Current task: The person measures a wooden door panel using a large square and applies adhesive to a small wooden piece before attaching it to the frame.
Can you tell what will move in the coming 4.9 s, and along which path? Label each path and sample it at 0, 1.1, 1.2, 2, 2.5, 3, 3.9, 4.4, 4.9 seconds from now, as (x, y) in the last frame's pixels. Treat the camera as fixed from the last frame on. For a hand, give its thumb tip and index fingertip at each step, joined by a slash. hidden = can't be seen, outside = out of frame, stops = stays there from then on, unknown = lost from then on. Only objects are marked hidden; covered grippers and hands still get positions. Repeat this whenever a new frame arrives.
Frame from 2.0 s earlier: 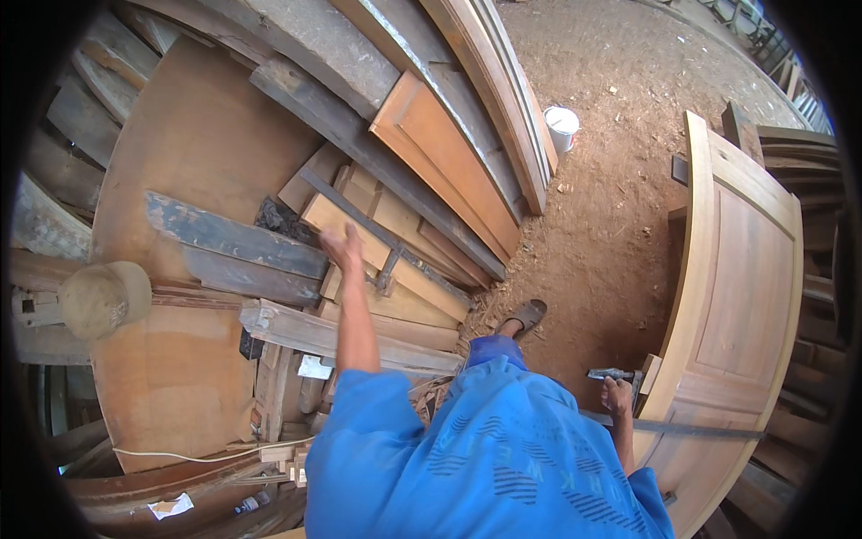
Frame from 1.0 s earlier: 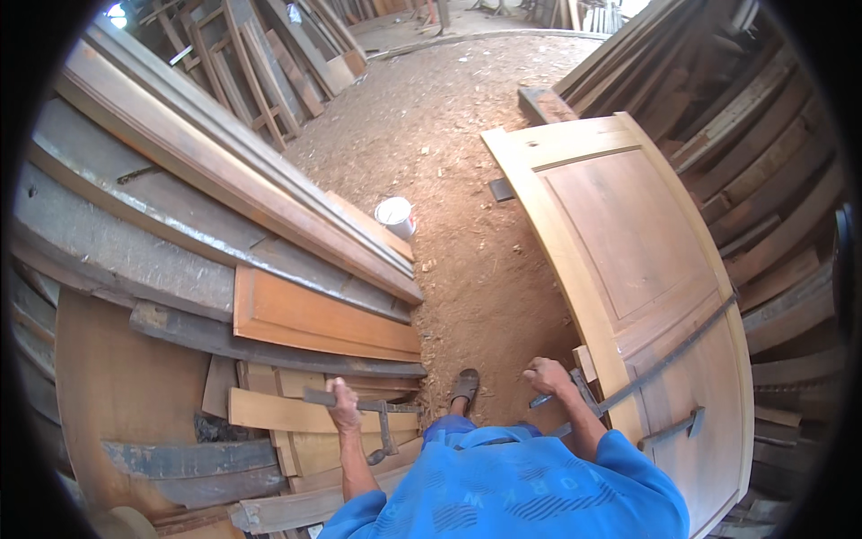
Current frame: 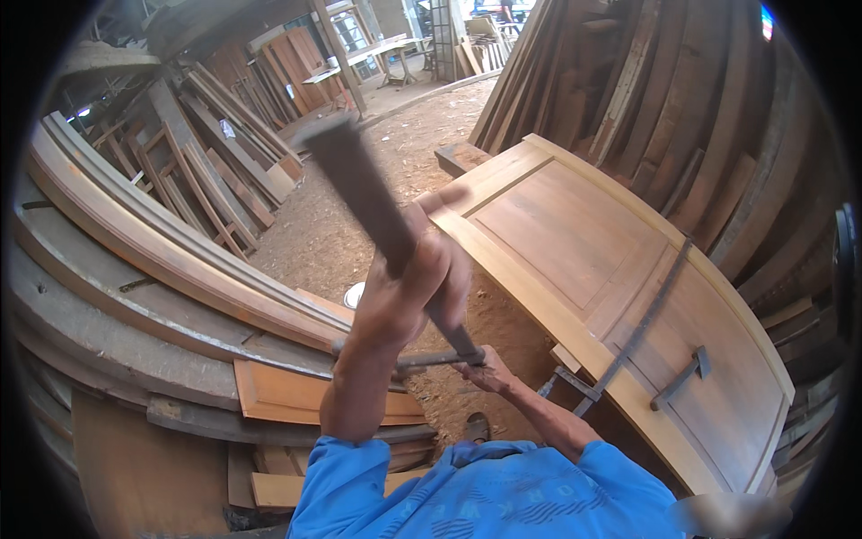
long steel bar clamp: (438, 310) (639, 404) (645, 422) (669, 481) (690, 434) (676, 436) (734, 478) (734, 481) (721, 485)
left hand: (426, 245)/(465, 205) (514, 437)/(507, 440) (527, 450)/(515, 453) (593, 470)/(585, 472) (630, 438)/(625, 443) (627, 444)/(623, 447) (685, 524)/(679, 522) (694, 522)/(688, 518) outside
right hand: (455, 364)/(457, 367) (629, 401)/(618, 404) (635, 419)/(626, 422) (677, 471)/(671, 474) (698, 428)/(693, 433) (710, 464)/(709, 476) (772, 489)/(767, 494) (770, 485)/(766, 492) (763, 481)/(755, 482)

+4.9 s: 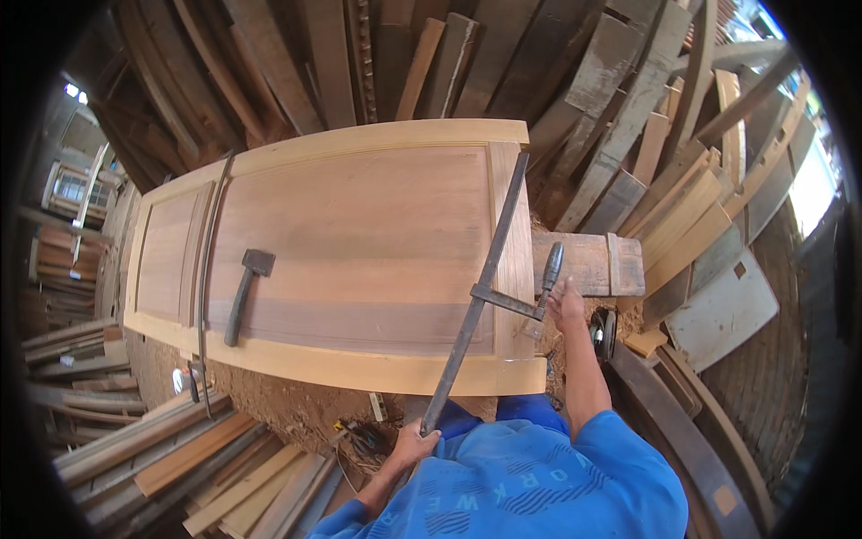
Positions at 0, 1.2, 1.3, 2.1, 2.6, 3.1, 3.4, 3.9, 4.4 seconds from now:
long steel bar clamp: (469, 323) (454, 336) (468, 328) (493, 287) (493, 303) (483, 292) (467, 266) (463, 272) (455, 275)
left hand: (439, 432)/(432, 427) (462, 450)/(456, 449) (476, 440)/(469, 438) (514, 372)/(507, 371) (498, 332)/(483, 330) (482, 445)/(487, 450) (463, 443)/(465, 444) (463, 441)/(469, 440) (463, 436)/(466, 435)
right hand: (569, 271)/(552, 281) (523, 321)/(524, 333) (540, 313)/(543, 319) (494, 241)/(486, 208) (504, 197)/(494, 170) (496, 204)/(487, 181) (480, 196)/(472, 174) (520, 140)/(524, 139) (531, 158)/(533, 158)

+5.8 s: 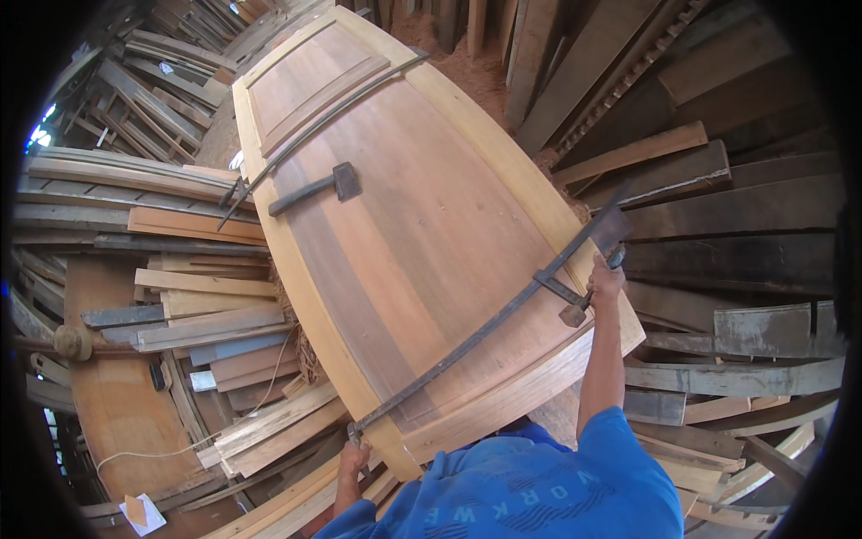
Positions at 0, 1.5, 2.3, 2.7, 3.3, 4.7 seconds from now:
long steel bar clamp: (496, 321) (491, 327) (513, 330) (526, 314) (492, 346) (498, 337)
left hand: (368, 443)/(356, 446) (375, 423)/(351, 423) (455, 374)/(450, 367) (482, 358)/(469, 337) (371, 437)/(373, 436) (354, 429)/(371, 427)
right hand: (600, 250)/(598, 261) (533, 287)/(544, 263) (599, 262)/(603, 246) (618, 241)/(621, 225) (620, 240)/(621, 225) (607, 245)/(612, 230)

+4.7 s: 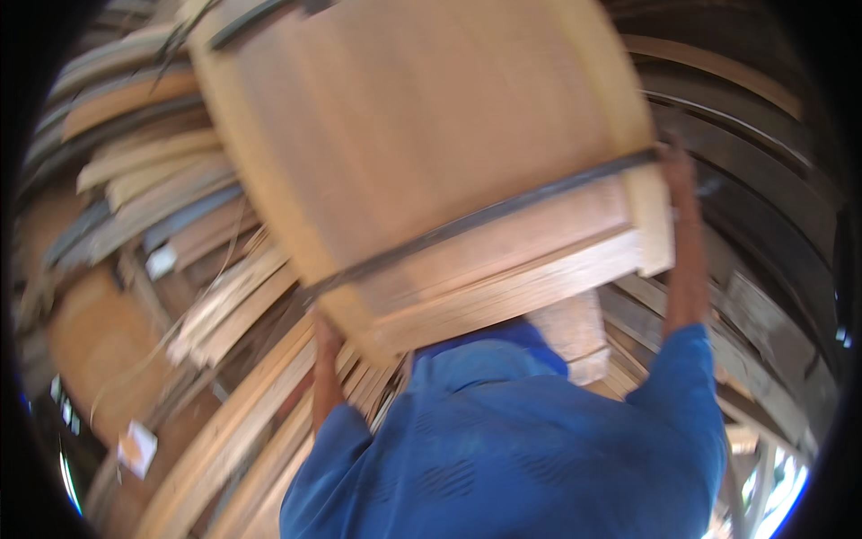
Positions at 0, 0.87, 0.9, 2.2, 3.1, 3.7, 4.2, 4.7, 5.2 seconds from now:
long steel bar clamp: (505, 209) (484, 220) (484, 222) (559, 193) (553, 202) stops
left hand: (319, 302)/(338, 296) (318, 313)/(334, 314) (319, 315)/(334, 315) (314, 319)/(331, 311) stops
right hand: (659, 144)/(666, 129) (667, 145)/(673, 130) (667, 145)/(673, 131) (707, 175)/(699, 169) (676, 217)/(663, 209) (682, 221)/(664, 211) (678, 212)/(660, 213) (669, 210)/(662, 217) (698, 165)/(691, 173)

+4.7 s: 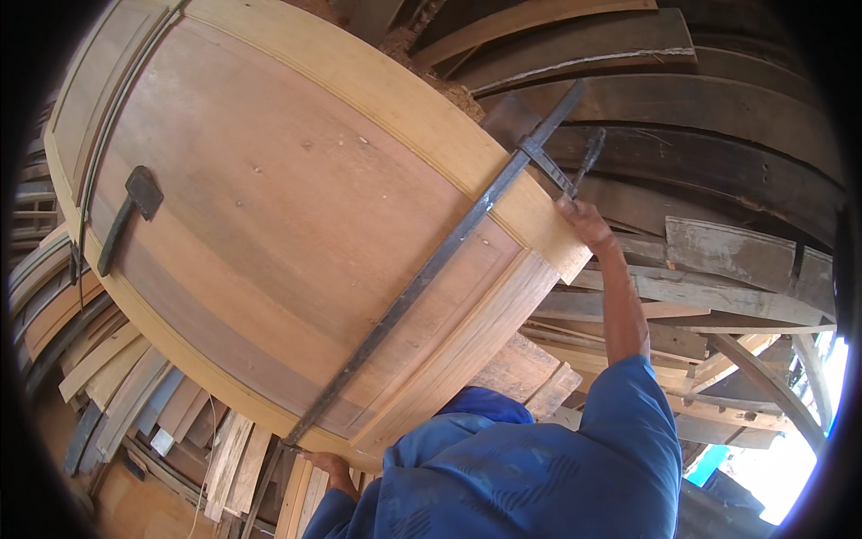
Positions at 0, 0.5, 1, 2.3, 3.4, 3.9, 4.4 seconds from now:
long steel bar clamp: (438, 261) (436, 260) (439, 256) (450, 246) (445, 252) (444, 254) (451, 244)
right hand: (558, 204)/(557, 211) (575, 128)/(572, 139) (593, 138)/(586, 141) (598, 126)/(583, 125) (581, 133)/(581, 145) (584, 134)/(581, 140) (594, 132)/(584, 132)

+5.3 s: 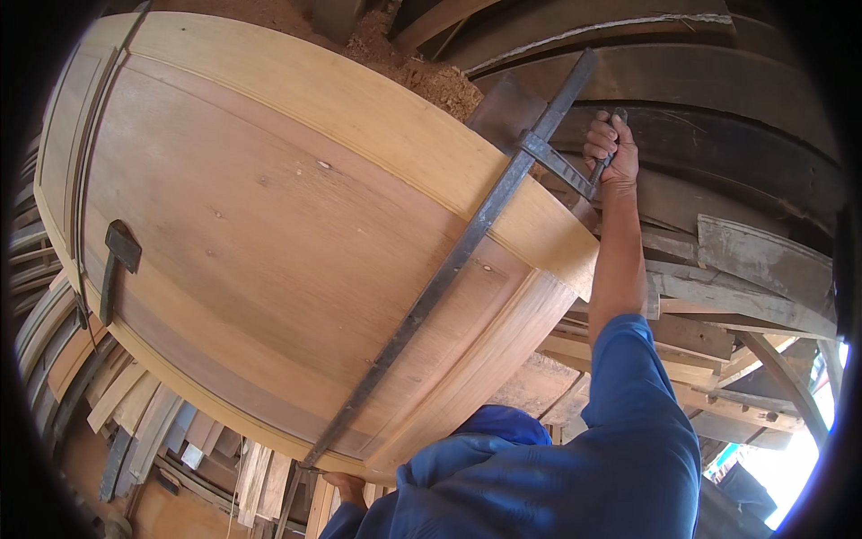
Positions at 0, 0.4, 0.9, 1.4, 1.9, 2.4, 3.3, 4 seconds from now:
long steel bar clamp: (451, 267) (438, 290) (421, 326) (417, 326) (313, 409) stops
dark hammer with wide metal head: (113, 265) (113, 265) (113, 265) (113, 265) (113, 265) (118, 273) (316, 485) (606, 432)
left hand: (324, 457)/(333, 445) (331, 457)/(338, 446) (334, 460)/(341, 446) (336, 454)/(344, 437) (222, 364)/(208, 369) (149, 223)/(120, 246) (232, 522)/(257, 490) (472, 355)/(467, 324)
right hand: (619, 119)/(608, 118) (599, 115)/(597, 126) (577, 221)/(581, 214) (579, 199)/(578, 183) (376, 233)/(380, 189) (327, 229)/(333, 191) (368, 448)/(332, 423) (623, 403)/(618, 403)

